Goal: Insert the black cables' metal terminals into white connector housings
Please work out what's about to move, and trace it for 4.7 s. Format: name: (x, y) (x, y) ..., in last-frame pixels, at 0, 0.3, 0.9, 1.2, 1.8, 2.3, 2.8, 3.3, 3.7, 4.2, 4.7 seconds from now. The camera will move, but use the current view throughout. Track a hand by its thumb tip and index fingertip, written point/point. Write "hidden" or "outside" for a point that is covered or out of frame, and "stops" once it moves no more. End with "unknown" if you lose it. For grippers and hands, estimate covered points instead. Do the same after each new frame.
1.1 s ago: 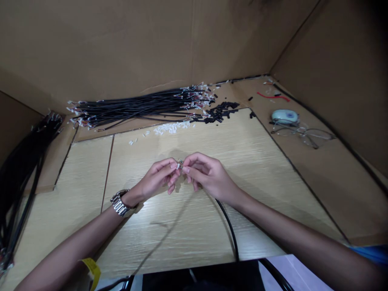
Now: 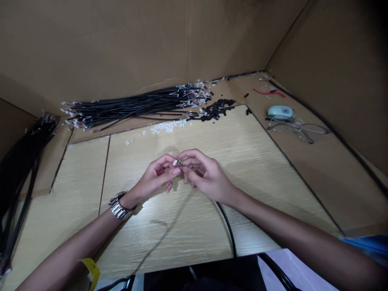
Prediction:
black cable: (222, 210) (223, 211) (224, 213) (223, 211) (217, 205) (217, 204) (217, 204) (218, 204) (218, 207) stops
left hand: (179, 171)/(180, 168) (178, 168)/(177, 161) (179, 169)/(178, 162) (176, 166)/(176, 161) (173, 164)/(174, 157) (174, 164)/(175, 154) (177, 161)/(176, 162) (177, 167)/(177, 171) (175, 165)/(176, 166) (175, 165)/(176, 165) (177, 171)/(180, 171)
right hand: (183, 170)/(177, 160) (182, 171)/(175, 165) (182, 171)/(181, 171) (182, 170)/(185, 168) (182, 164)/(188, 161) (183, 161)/(187, 157) (184, 158)/(186, 157) (183, 160)/(184, 159) (180, 168)/(180, 165) (179, 168)/(182, 168) (180, 164)/(178, 161)

